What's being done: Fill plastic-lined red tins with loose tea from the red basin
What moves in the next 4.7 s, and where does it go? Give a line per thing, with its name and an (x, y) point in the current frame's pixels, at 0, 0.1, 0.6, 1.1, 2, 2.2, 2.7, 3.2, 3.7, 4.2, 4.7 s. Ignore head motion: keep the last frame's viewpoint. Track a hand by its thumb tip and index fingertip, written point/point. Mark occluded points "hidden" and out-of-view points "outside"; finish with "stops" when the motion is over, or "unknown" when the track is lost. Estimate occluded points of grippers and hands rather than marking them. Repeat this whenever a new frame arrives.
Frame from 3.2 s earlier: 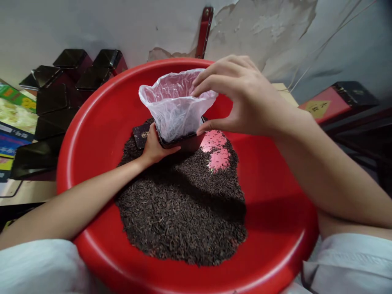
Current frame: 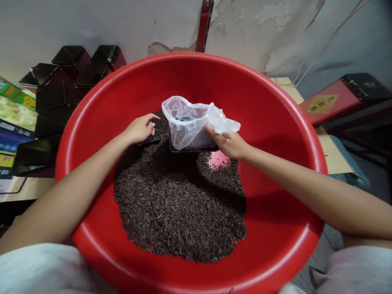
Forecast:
red tea tin with gold label: (193, 145) (193, 146) (189, 145) (193, 153) (194, 141) (193, 142) (193, 130) (191, 138) (192, 142) (189, 141) (195, 144)
translucent plastic liner bag: (195, 124) (195, 123) (191, 125) (191, 155) (195, 133) (195, 135) (188, 120) (188, 131) (191, 135) (189, 134) hidden
black tin lid with gold emblem: (149, 137) (149, 137) (149, 137) (149, 137) (149, 137) (149, 137) (149, 137) (147, 135) (145, 130) (158, 92) (198, 135)
left hand: (151, 125)/(158, 122) (149, 131)/(158, 128) (182, 149)/(185, 120) (193, 145)/(195, 138) (200, 160)/(204, 135) (192, 153)/(198, 129) (159, 119)/(163, 108) (157, 147)/(148, 131) (155, 136)/(132, 127) (163, 120)/(151, 88) (187, 155)/(201, 131)
right hand: (208, 125)/(198, 128) (206, 127)/(198, 130) (206, 138)/(193, 129) (188, 161)/(183, 150) (201, 131)/(202, 125) (200, 131)/(200, 124) (188, 146)/(187, 117) (191, 141)/(190, 131) (205, 121)/(202, 111) (219, 105)/(201, 108) (203, 119)/(198, 113)

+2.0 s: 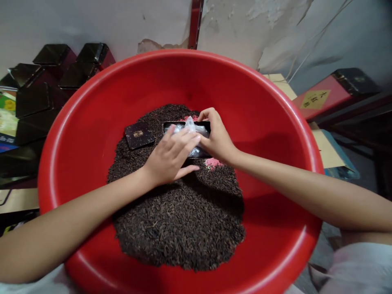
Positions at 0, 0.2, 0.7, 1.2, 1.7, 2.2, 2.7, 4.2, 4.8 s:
red tea tin with gold label: (189, 144) (187, 144) (187, 132) (185, 141) (187, 145) (184, 144) (190, 147) (185, 135) (192, 136)
translucent plastic liner bag: (189, 135) (189, 137) (181, 122) (181, 133) (185, 137) (183, 136) hidden hidden hidden
black tin lid with gold emblem: (139, 135) (139, 135) (139, 135) (141, 138) (137, 133) (147, 94) (194, 138) (188, 122) (199, 126)
left hand: (195, 163)/(198, 138) (187, 156)/(192, 131) (151, 121)/(155, 110) (152, 150)/(142, 134) (149, 138)/(125, 130) (155, 122)/(140, 89) (182, 158)/(195, 133) (176, 107)/(176, 118) (189, 149)/(193, 111)
right hand: (195, 132)/(196, 126) (194, 132)/(194, 125) (183, 148)/(180, 119) (185, 144)/(184, 133) (199, 122)/(196, 112) (212, 106)/(195, 109) (196, 121)/(191, 114) unknown

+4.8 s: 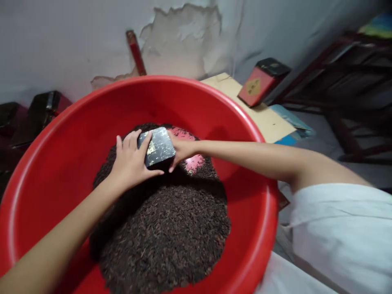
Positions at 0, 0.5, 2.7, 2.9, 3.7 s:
red tea tin with gold label: (158, 155) (160, 131) (276, 99) (275, 98) (277, 103)
black tin lid with gold emblem: (156, 146) (164, 120) (299, 81) (297, 81) (295, 86)
left hand: (161, 166)/(153, 132) (215, 150)/(258, 84) (318, 93)/(318, 82) (315, 93)/(317, 82) (301, 147)/(297, 142)
right hand: (171, 174)/(156, 134) (194, 148)/(205, 88) unknown

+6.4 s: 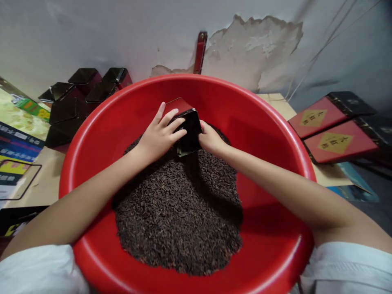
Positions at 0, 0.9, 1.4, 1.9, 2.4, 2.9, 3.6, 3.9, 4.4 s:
red tea tin with gold label: (183, 124) (196, 116) (183, 132) (187, 124) (186, 125) (182, 125) stops
black tin lid: (187, 132) (148, 136) (143, 139) stops
translucent plastic liner bag: hidden (195, 117) (194, 130) (193, 151) (182, 136) (186, 142) (185, 137) stops
left hand: (178, 134)/(186, 135) (139, 140)/(138, 141) (180, 145)/(183, 145) (178, 151)/(182, 150) (172, 137)/(170, 127) (180, 151)/(172, 131) (173, 138)/(170, 134) (195, 153)/(187, 146) (164, 120)/(157, 120)
right hand: (196, 135)/(186, 123) (218, 112)/(208, 98) (201, 131)/(193, 116) (204, 128)/(199, 119) (194, 128)/(193, 123) (199, 144)/(190, 141) (194, 132)/(198, 127) (189, 138)/(197, 138) (204, 131)/(209, 123)

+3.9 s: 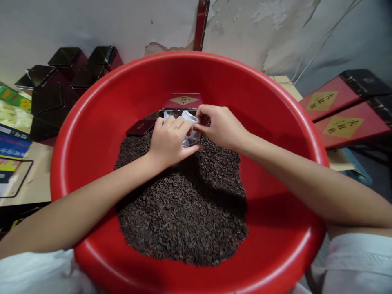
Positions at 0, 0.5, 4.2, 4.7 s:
translucent plastic liner bag: (188, 128) (187, 125) (195, 136) hidden
left hand: (197, 142)/(188, 134) (161, 104)/(153, 104) (178, 141)/(174, 106) (181, 142)/(175, 106)
right hand: (190, 125)/(199, 125) (210, 115)/(216, 104) (175, 144)/(179, 135) unknown

